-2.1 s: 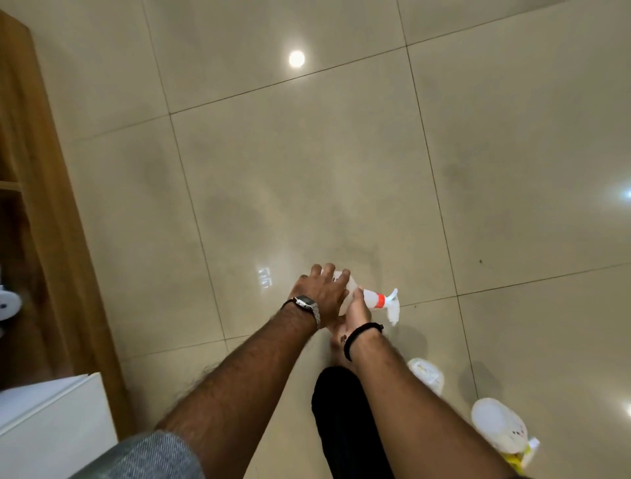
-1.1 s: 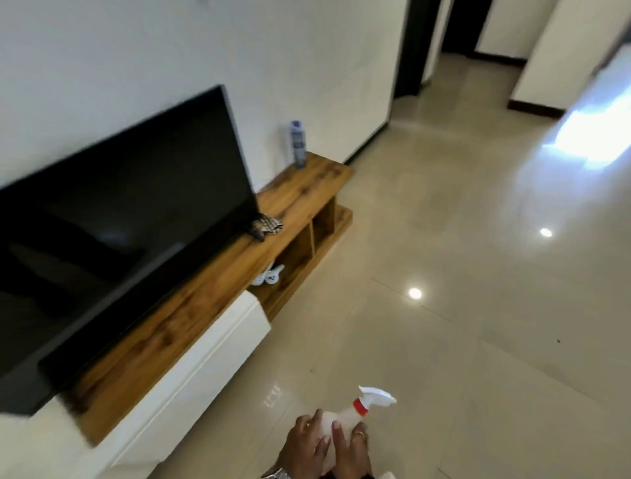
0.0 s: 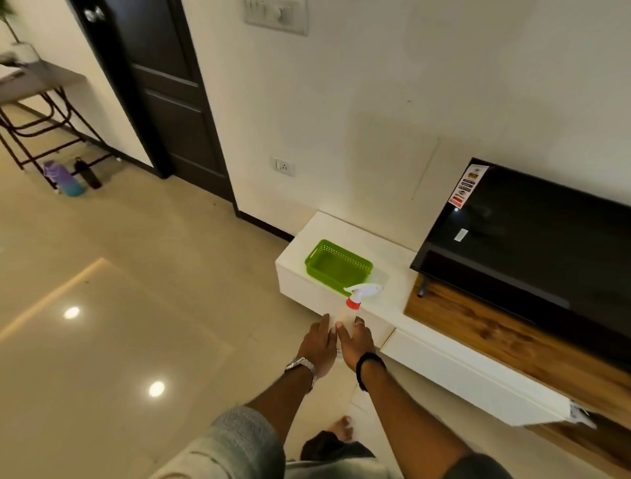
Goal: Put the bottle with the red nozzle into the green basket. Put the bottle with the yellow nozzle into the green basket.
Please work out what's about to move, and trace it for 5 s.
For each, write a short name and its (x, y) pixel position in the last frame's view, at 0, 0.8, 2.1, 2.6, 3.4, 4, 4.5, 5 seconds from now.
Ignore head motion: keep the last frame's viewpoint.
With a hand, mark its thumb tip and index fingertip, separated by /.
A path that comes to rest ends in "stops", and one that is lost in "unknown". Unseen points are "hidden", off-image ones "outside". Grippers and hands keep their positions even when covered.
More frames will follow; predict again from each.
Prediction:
spray bottle with red collar and white nozzle: (347, 319) (353, 269) (331, 249) stops
left hand: (333, 327)/(330, 314) (346, 271)/(342, 263) (322, 252)/(326, 246) (316, 253)/(319, 241) (373, 313)/(381, 306) outside outside outside
right hand: (339, 323)/(348, 322) (349, 271)/(356, 275) (329, 254)/(333, 256) (326, 255)/(341, 253) (378, 344)/(404, 351) outside outside outside

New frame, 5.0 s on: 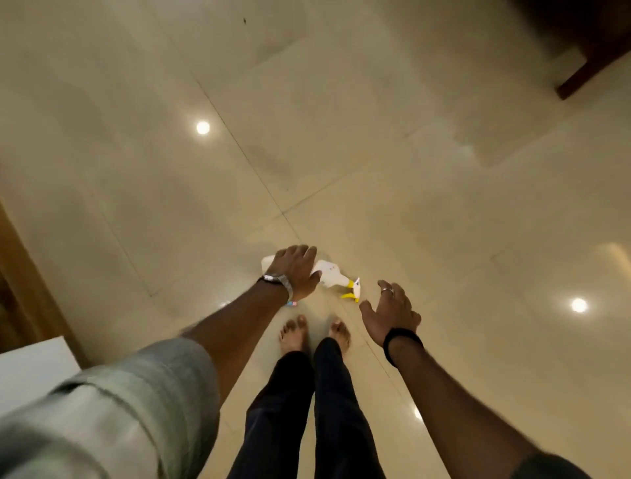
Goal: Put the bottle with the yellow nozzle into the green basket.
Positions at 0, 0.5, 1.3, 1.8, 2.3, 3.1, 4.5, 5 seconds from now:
spray bottle with yellow nozzle: (332, 276) (339, 278) (349, 273) (301, 195) outside outside outside outside
left hand: (318, 272)/(311, 251) (337, 273)/(335, 258) (342, 269)/(338, 266) (272, 216)/(269, 196) outside unknown
right hand: (366, 303)/(379, 285) (342, 284)/(337, 291) (345, 264)/(337, 273) (279, 193)/(297, 209) outside unknown

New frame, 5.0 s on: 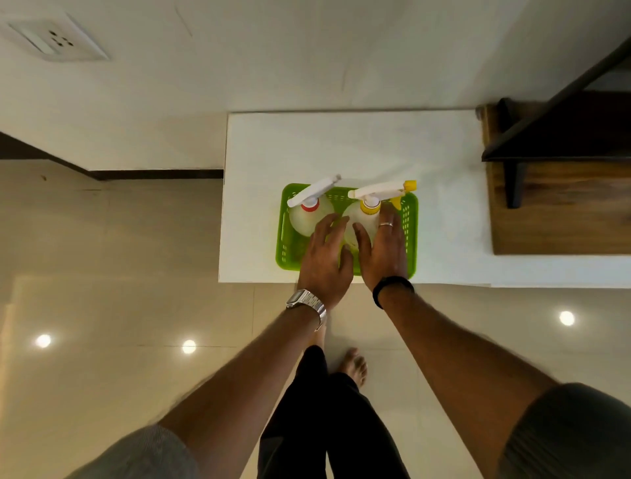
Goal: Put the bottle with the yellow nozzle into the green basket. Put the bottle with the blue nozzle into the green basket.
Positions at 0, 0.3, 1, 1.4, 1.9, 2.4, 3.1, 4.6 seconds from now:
spray bottle with yellow nozzle: (365, 219) (356, 211) stops
left hand: (343, 248)/(344, 220) (339, 251)/(339, 217) (345, 295)/(336, 254) (375, 376)/(380, 331) outside/(530, 453) outside outside outside
right hand: (359, 224)/(378, 206) (350, 215)/(366, 205) (348, 250)/(379, 230) (403, 346)/(424, 318) outside outside outside outside

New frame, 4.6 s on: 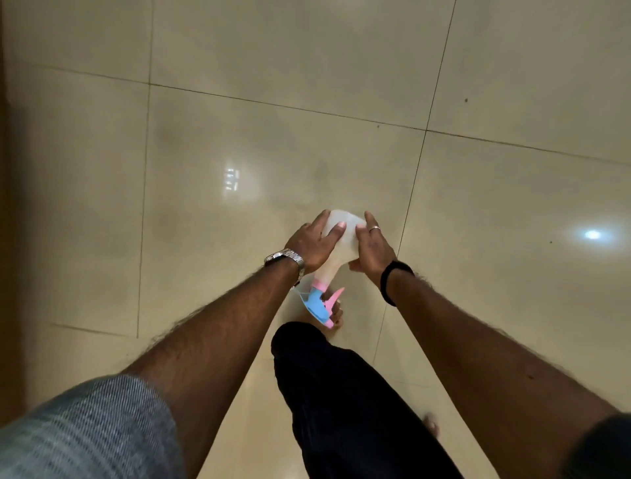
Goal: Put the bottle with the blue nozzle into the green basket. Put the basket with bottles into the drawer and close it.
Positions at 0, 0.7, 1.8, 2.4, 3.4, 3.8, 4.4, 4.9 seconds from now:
spray bottle with blue and pink nozzle: (337, 244) (96, 406) outside outside outside stops
left hand: (341, 221)/(327, 208) (35, 360)/(100, 398) outside outside outside outside outside outside
right hand: (359, 226)/(366, 211) (75, 403)/(99, 358) outside outside outside outside outside outside

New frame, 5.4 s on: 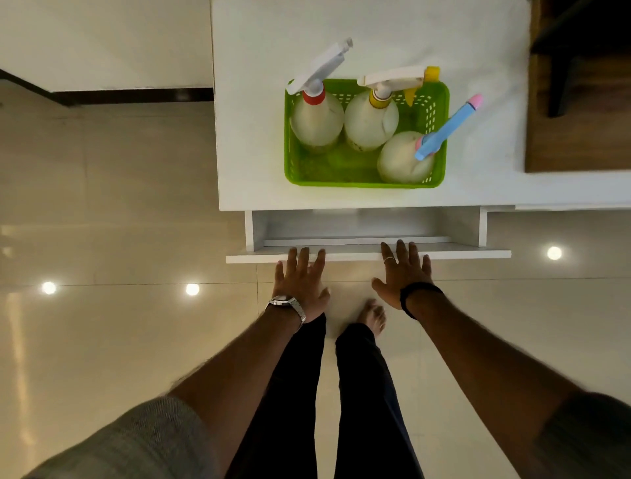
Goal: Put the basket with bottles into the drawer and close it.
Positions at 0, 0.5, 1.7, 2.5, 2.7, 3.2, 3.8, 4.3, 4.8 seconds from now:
spray bottle with red collar and white nozzle: (317, 117) (317, 117) (317, 117) (317, 134) (314, 172) (301, 285) (299, 302) stops
spray bottle with yellow nozzle: (372, 119) (372, 119) (372, 119) (373, 136) (371, 177) (340, 273) (325, 287) stops
spray bottle with blue and pink nozzle: (406, 156) (406, 156) (406, 156) (408, 173) (406, 215) (366, 301) (349, 306) (348, 307) (345, 311)
green plastic basket: (366, 134) (366, 134) (366, 134) (367, 152) (364, 195) (336, 286) (322, 298) stops
white drawer: (367, 237) (364, 253) (365, 289) stops
left hand: (328, 288)/(322, 248) (333, 330)/(321, 292) (311, 301)/(303, 294) (263, 125)/(298, 140) (250, 179)/(293, 183) (265, 272)/(293, 277) (273, 280)/(278, 289) (296, 306)/(279, 297) (302, 317)/(288, 307)
right hand: (374, 278)/(386, 242) (388, 325)/(389, 290) (396, 305)/(401, 299) (473, 125)/(431, 144) (468, 181)/(431, 193) (407, 270)/(383, 278) (380, 278)/(359, 288) (385, 283)/(371, 288) (356, 303)/(353, 292)

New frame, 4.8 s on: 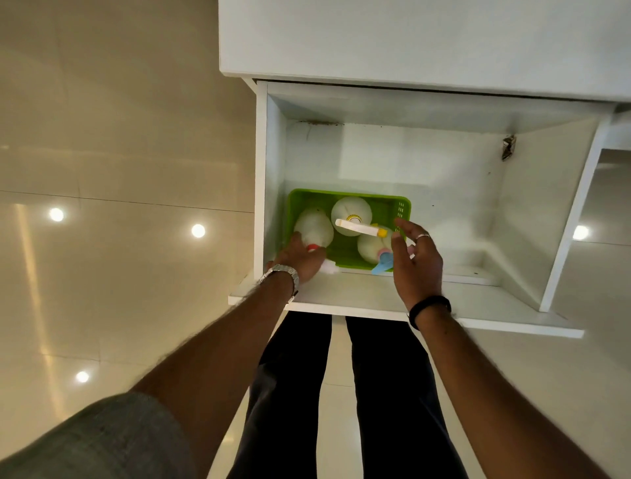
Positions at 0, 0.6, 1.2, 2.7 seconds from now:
white drawer: (414, 207) (414, 207) (415, 210) (442, 107)
left hand: (322, 248)/(304, 237) (307, 230)/(300, 231) (257, 296)/(293, 300) (245, 58)/(306, 110)
right hand: (397, 235)/(394, 221) (427, 239)/(422, 225) (492, 320)/(456, 305) (586, 108)/(529, 124)

